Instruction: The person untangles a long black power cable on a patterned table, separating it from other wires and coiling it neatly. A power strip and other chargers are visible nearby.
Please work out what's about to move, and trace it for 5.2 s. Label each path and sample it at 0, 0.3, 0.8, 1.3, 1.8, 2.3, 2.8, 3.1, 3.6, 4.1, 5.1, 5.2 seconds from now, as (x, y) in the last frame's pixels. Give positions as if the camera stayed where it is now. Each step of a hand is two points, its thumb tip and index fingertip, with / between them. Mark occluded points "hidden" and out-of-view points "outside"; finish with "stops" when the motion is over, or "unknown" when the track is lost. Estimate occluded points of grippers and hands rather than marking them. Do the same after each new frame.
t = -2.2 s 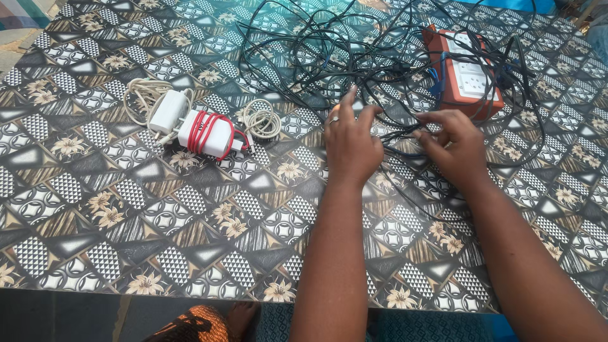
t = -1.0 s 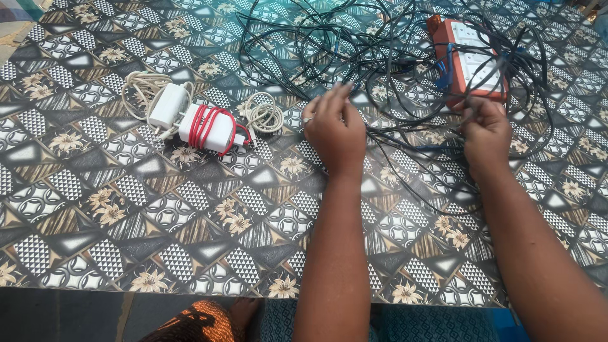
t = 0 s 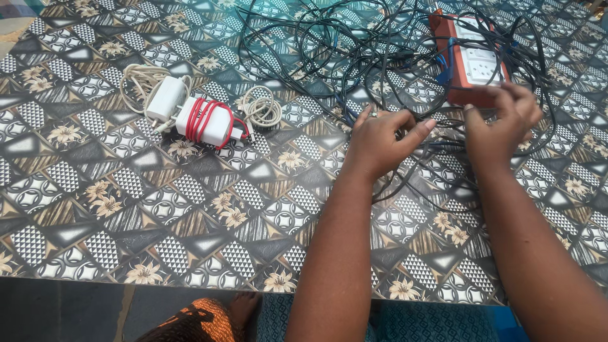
long black power cable: (382, 68) (382, 68) (383, 72) (382, 72) (376, 76) (374, 82) (374, 87) (374, 89) (370, 89) (368, 88) (357, 87) (356, 86)
left hand: (433, 124)/(412, 138) (429, 125)/(402, 139) (426, 121)/(407, 138) (425, 117)/(415, 116) (400, 98)/(393, 91) (368, 84)/(374, 91) (353, 99)/(363, 87) (349, 91)/(360, 86) (334, 85)/(346, 82) (327, 85)/(340, 80) (288, 88)/(302, 76) (286, 88)/(302, 74)
right hand: (468, 111)/(480, 94) (482, 117)/(567, 97) (502, 115)/(543, 88) (499, 95)/(498, 81) (421, 133)/(405, 129) (410, 147)/(402, 137) (506, 97)/(502, 86) (454, 103)/(457, 90) (488, 98)/(504, 73) (506, 100)/(514, 91) (522, 91)/(520, 86) (529, 97)/(529, 91)

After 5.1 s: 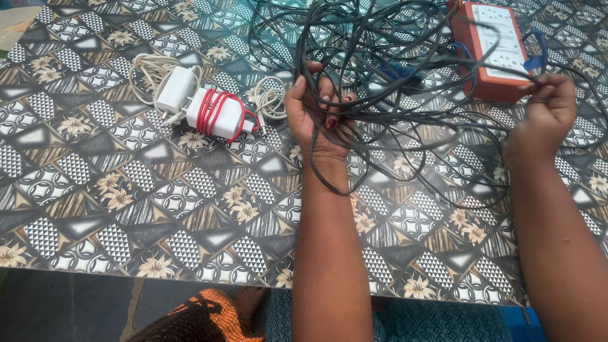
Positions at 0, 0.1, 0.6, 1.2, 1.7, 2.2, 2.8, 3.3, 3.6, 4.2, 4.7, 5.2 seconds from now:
long black power cable: (371, 78) (370, 77) (372, 78) (387, 53) (372, 53) (366, 51) (366, 52) (365, 52) (365, 50) (364, 41) (365, 38) (368, 32)
left hand: (300, 79)/(315, 67) (298, 79)/(315, 65) (302, 81)/(319, 63) (315, 12)/(339, 16) (444, 64)/(412, 45) (428, 106)/(424, 81) (433, 98)/(424, 103) (419, 85)/(417, 85) (409, 86)/(410, 81) (375, 78)/(384, 79) (383, 76)/(390, 80) (412, 79)/(411, 81)
right hand: (545, 83)/(543, 77) (552, 89)/(553, 83) (588, 116)/(599, 108) (566, 106)/(576, 100) (567, 101)/(569, 93) (562, 98)/(563, 93) (576, 122)/(586, 116) outside/(589, 124) (593, 125)/(588, 124) (581, 131)/(574, 122) outside (451, 122)/(452, 107)

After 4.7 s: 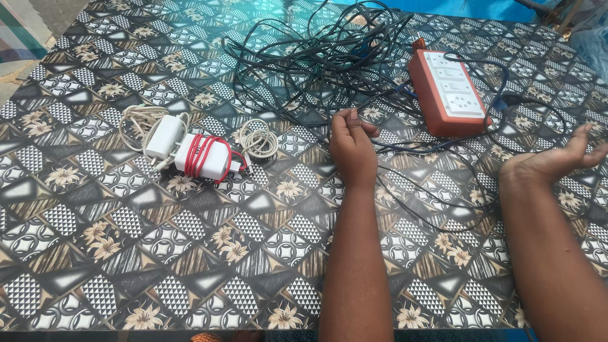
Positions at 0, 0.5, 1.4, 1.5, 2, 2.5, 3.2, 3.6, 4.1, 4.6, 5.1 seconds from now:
left hand: (353, 111)/(361, 114) (380, 113)/(379, 114) (376, 113)/(378, 124) (360, 109)/(364, 121) (349, 131)/(332, 115) (383, 135)/(349, 127) (367, 127)/(347, 104) (380, 91)/(350, 79) (424, 115)/(383, 81) (380, 89)/(348, 94) (406, 90)/(371, 89)
right hand: (578, 132)/(604, 147) (421, 148)/(420, 135) (423, 168)/(414, 165) (428, 156)/(420, 153) (480, 121)/(478, 115) (486, 119)/(479, 115) (398, 163)/(395, 150) (403, 172)/(392, 160) (405, 188)/(395, 180) (399, 186)/(387, 178) (403, 168)/(397, 158)

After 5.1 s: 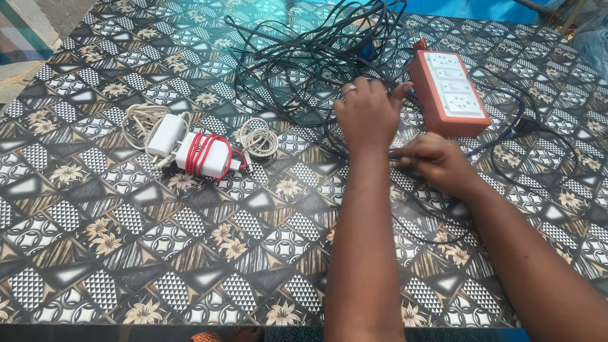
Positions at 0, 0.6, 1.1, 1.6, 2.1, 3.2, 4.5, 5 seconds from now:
left hand: (407, 88)/(372, 87) (430, 143)/(401, 143) (360, 123)/(353, 132) (289, 123)/(302, 123) (383, 118)/(353, 101) (364, 125)/(353, 118) (382, 128)/(357, 91) (367, 98)/(351, 68)
right hand: (404, 166)/(398, 156) (423, 144)/(426, 116) (468, 133)/(481, 118) (473, 127)/(520, 106) (481, 126)/(545, 88) (460, 123)/(453, 110) (427, 154)/(435, 149) (417, 148)/(425, 142)

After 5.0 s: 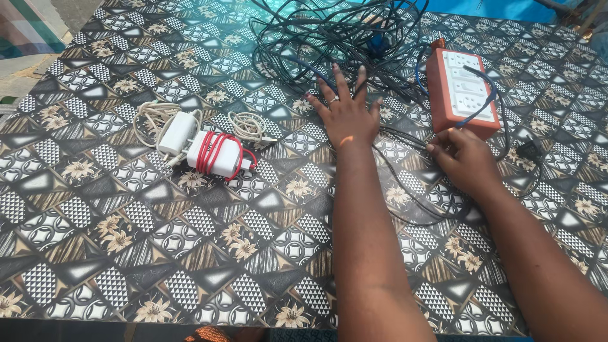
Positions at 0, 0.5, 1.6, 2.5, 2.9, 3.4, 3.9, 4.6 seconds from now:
left hand: (379, 97)/(363, 66) (368, 99)/(361, 93) (354, 124)/(364, 110) (313, 118)/(308, 104) (320, 120)/(316, 105) (325, 121)/(317, 107) (321, 123)/(314, 109) (354, 126)/(310, 100)
right hand: (429, 149)/(437, 143) (440, 154)/(439, 140) (452, 137)/(447, 119) (585, 142)/(570, 118) (556, 144)/(547, 123) (509, 138)/(491, 132) (455, 213)/(433, 200) (441, 174)/(424, 167)

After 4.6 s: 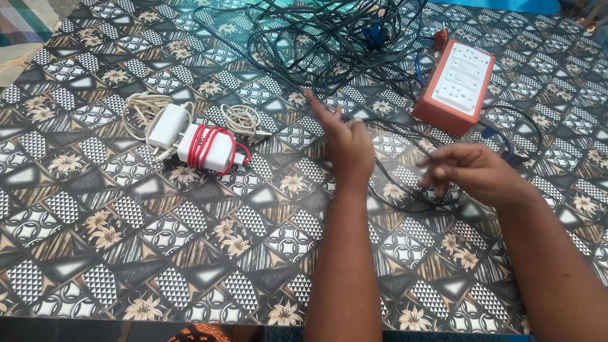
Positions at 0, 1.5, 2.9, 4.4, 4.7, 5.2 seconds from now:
long black power cable: (342, 57) (346, 54) (349, 56) (349, 58) (355, 60) (355, 59)
left hand: (353, 121)/(307, 93) (353, 117)/(304, 103) (410, 150)/(417, 137) (521, 203)/(504, 189) (529, 205)/(523, 197) (526, 199)/(527, 191)
right hand: (441, 171)/(424, 164) (452, 152)/(453, 145) (441, 157)/(452, 135) (549, 126)/(546, 99) (497, 118)/(488, 102) (496, 114)/(465, 112)

